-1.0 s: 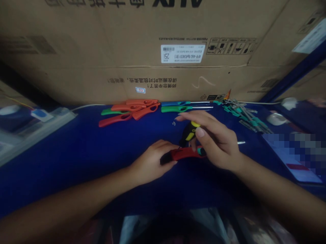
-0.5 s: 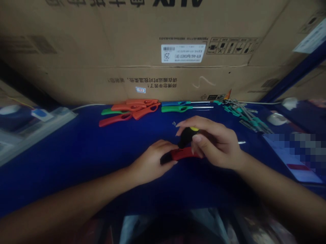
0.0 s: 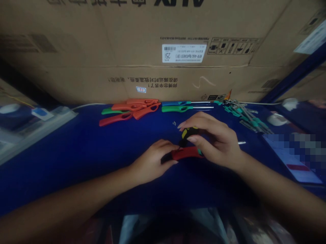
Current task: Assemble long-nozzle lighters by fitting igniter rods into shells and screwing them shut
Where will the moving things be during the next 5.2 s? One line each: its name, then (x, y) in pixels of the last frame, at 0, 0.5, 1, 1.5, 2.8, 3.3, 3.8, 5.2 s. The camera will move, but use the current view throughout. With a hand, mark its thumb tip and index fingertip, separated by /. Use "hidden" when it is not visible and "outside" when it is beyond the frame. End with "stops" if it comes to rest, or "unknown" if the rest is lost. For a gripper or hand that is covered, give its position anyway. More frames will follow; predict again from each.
red long-nozzle lighter: (190, 152) (187, 153) (191, 151) (192, 151) (187, 152) (189, 163) (175, 110) (183, 100)
black and yellow screwdriver: (187, 136) (192, 139) (197, 138) (197, 134) (199, 135) (231, 102) hidden hidden
left hand: (177, 161)/(180, 151) (178, 161)/(182, 150) (177, 160)/(181, 150) (177, 160)/(182, 150) (179, 162)/(184, 151) (167, 169)/(166, 162) (158, 114)/(158, 111) (159, 104)/(160, 102)
right hand: (188, 139)/(180, 128) (185, 147)/(181, 129) (190, 139)/(181, 123) (194, 135)/(181, 118) (187, 145)/(187, 120) (211, 104)/(208, 102) (213, 127)/(212, 119) (195, 134)/(191, 128)

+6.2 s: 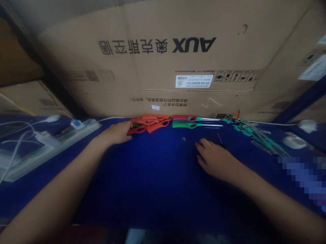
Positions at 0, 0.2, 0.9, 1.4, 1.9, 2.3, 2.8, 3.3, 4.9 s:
red lighter shell half: (136, 130) (133, 132) (167, 171) (187, 162) (186, 160) (186, 156) (182, 155) (185, 154) (187, 152)
red lighter shell half: (136, 131) (133, 134) (166, 173) (186, 165) (185, 162) (186, 160) (195, 151) (188, 174) (184, 167)
left hand: (130, 137)/(132, 130) (122, 141)/(126, 137) (151, 169)/(163, 167) (178, 168)/(184, 160) (174, 165)/(180, 158) (175, 163)/(180, 154) (174, 159)/(177, 150) (175, 158)/(179, 149) (178, 171)/(184, 157)
right hand: (199, 154)/(197, 148) (199, 155)/(195, 146) (200, 155)/(194, 149) (191, 173)/(191, 160) (194, 171)/(196, 162) (196, 156)/(199, 161) (204, 150)/(202, 151) (196, 172)/(197, 169) (196, 161)/(192, 160)

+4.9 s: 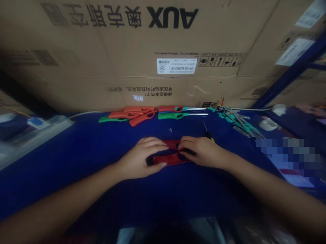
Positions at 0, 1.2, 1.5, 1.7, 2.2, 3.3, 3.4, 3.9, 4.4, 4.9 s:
metal igniter rod with wire: hidden (239, 110) (241, 105) (231, 104) (188, 141) (186, 148) (186, 150) (188, 159) stops
left hand: (165, 164)/(170, 150) (161, 165)/(165, 157) (159, 165)/(163, 158) (156, 164)/(160, 159) (156, 145)/(159, 138) (161, 151)/(163, 150) (160, 151)/(162, 151) (162, 158)/(165, 155) stops
right hand: (182, 152)/(179, 152) (239, 117)/(245, 111) (237, 109)/(242, 104) (226, 105)/(230, 106) (186, 147)/(191, 146) (190, 149)/(190, 150) (191, 151)/(190, 151) (195, 159)/(194, 162) (198, 159)/(199, 163) (200, 158)/(197, 166)

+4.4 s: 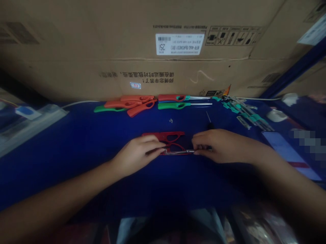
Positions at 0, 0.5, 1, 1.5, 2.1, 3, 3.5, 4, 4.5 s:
left hand: (163, 150)/(168, 147) (163, 149)/(167, 147) (161, 147)/(164, 147) (161, 148)/(166, 148) (161, 150)/(165, 149) (163, 148)/(166, 147) (161, 150)/(167, 147) (162, 148)/(168, 148) (163, 158)/(167, 149)
right hand: (200, 151)/(201, 155) (202, 150)/(198, 158) (193, 149)/(194, 151) (179, 154)/(175, 152) (179, 150)/(176, 151) (178, 152)/(178, 154) (178, 156)/(179, 155) stops

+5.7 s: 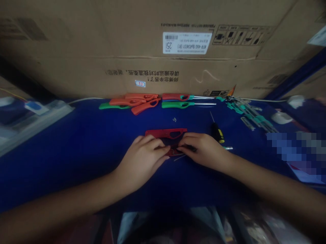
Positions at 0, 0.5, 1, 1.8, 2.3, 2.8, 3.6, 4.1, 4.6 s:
metal igniter rod with wire: (195, 151) (195, 151) (189, 154) stops
left hand: (167, 157)/(171, 151) (169, 157)/(174, 151) (168, 156)/(176, 153) stops
right hand: (180, 148)/(179, 150) (181, 148)/(178, 150) (190, 156)/(187, 158) (187, 153)/(185, 155) (186, 153)/(186, 154) (191, 151)/(186, 153) (188, 150)/(186, 154) (190, 154)/(186, 157) (190, 155)/(185, 156)

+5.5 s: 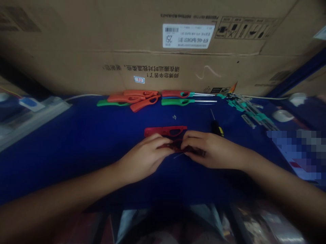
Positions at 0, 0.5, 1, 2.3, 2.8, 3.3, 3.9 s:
red lighter shell half: (174, 146) (174, 147) (175, 146) (173, 149) (173, 148) (173, 147) (168, 151)
metal igniter rod with wire: (187, 151) (188, 150) (204, 146) (204, 151) (203, 150) (201, 149) hidden
small teal plastic trigger: hidden hidden hidden (227, 107) (203, 115) (190, 125) (176, 148)
right hand: (189, 154)/(182, 153) (191, 150)/(187, 153) (212, 117)/(203, 114) (226, 108)/(228, 111) (209, 117)/(207, 117) (194, 129)/(196, 129) (183, 150)/(182, 153)

